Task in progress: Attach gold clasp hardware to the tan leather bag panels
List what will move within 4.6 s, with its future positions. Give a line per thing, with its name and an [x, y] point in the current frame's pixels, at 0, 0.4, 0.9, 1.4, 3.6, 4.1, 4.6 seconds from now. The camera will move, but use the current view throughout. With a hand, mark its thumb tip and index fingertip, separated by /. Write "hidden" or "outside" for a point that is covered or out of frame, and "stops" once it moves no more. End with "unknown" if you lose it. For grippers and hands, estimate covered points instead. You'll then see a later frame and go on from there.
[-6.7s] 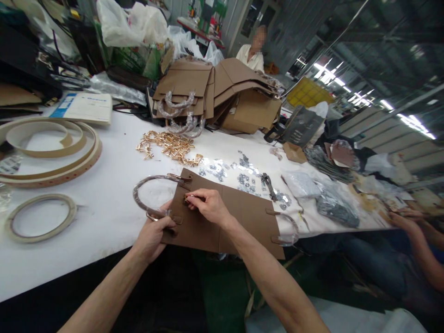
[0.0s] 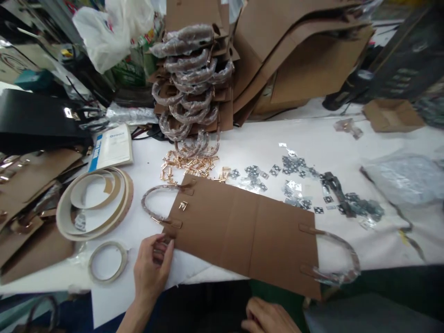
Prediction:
tan leather bag panel with handles: [241, 233] [241, 233] [234, 222] [241, 221] [237, 214] hidden hidden
gold turn-lock clasp: [183, 205] [183, 205] [185, 200] [193, 205] [183, 199] hidden hidden
left hand: [172, 244]/[163, 236] [159, 249]/[149, 235] [167, 223]/[165, 226] [175, 235]/[177, 223] unknown
right hand: [242, 314]/[243, 320] [186, 234]/[189, 224] [180, 209]/[181, 208] [185, 214]/[186, 215] unknown

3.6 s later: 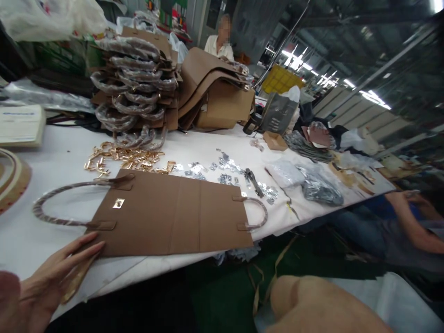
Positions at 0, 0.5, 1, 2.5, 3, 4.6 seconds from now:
tan leather bag panel with handles: [184, 216] hidden hidden [151, 228] [152, 228] hidden
gold turn-lock clasp: [119, 203] hidden hidden [102, 210] [104, 211] hidden
gold strap loop: hidden hidden [167, 172] [91, 243] [85, 247] hidden

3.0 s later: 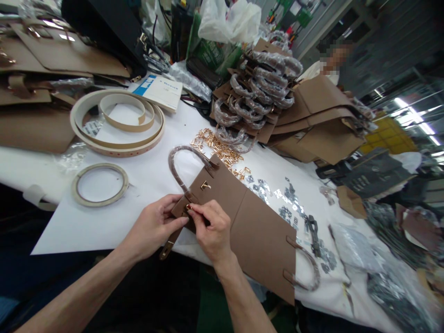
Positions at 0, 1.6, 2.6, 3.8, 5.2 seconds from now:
tan leather bag panel with handles: [239, 226] hidden [229, 235] [225, 242] [231, 236]
gold turn-lock clasp: [205, 186] hidden [181, 212] stops
gold strap loop: [188, 207] hidden hidden [165, 251] [167, 250]
gold strap loop: hidden hidden [251, 165] [199, 186] [190, 184]
right hand: [194, 210]/[188, 206] [210, 171]/[212, 172] [253, 165]/[253, 162] [203, 189]/[203, 183] [196, 192]/[193, 182]

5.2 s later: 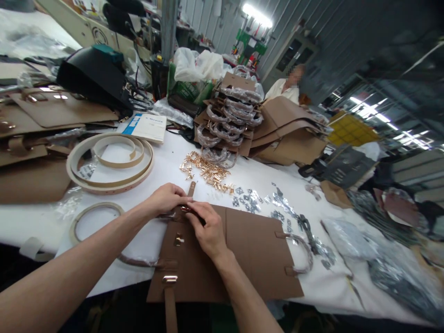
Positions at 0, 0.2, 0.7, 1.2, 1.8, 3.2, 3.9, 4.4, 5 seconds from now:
tan leather bag panel with handles: [229, 253] [228, 256] [265, 282] outside [236, 280] hidden [215, 277] [212, 275] [210, 276]
gold turn-lock clasp: [180, 240] [178, 239] [202, 257] hidden hidden hidden hidden hidden hidden
gold strap loop: [170, 278] [169, 281] [197, 320] outside hidden hidden hidden hidden hidden
gold strap loop: [185, 208] [186, 208] [210, 210] hidden hidden hidden hidden hidden hidden
small silver backing plate: hidden hidden hidden hidden hidden [243, 213] [178, 217] [171, 219] [170, 221]
left hand: [196, 202]/[187, 206] [198, 201]/[192, 207] [223, 204]/[213, 205] [195, 328]/[206, 252] [161, 272]/[156, 236] unknown
right hand: [190, 216]/[187, 207] [221, 286]/[226, 241] outside/[326, 313] unknown

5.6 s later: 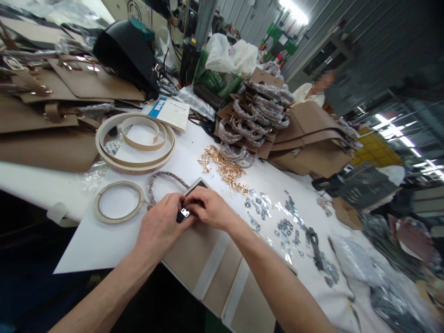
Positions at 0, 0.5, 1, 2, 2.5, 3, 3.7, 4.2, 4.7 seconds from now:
tan leather bag panel with handles: [223, 275] hidden hidden [233, 262] [242, 265] [244, 266] [233, 285] stops
small silver backing plate: hidden hidden hidden hidden hidden [260, 220] [227, 211] [216, 210] [217, 210]
right hand: [189, 206]/[184, 206] [257, 204]/[254, 199] [256, 183]/[250, 180] [252, 189]/[249, 190] [273, 199]/[271, 194] [260, 215]/[258, 214] [228, 211]/[225, 210] [218, 212]/[215, 211] [218, 212]/[215, 211]

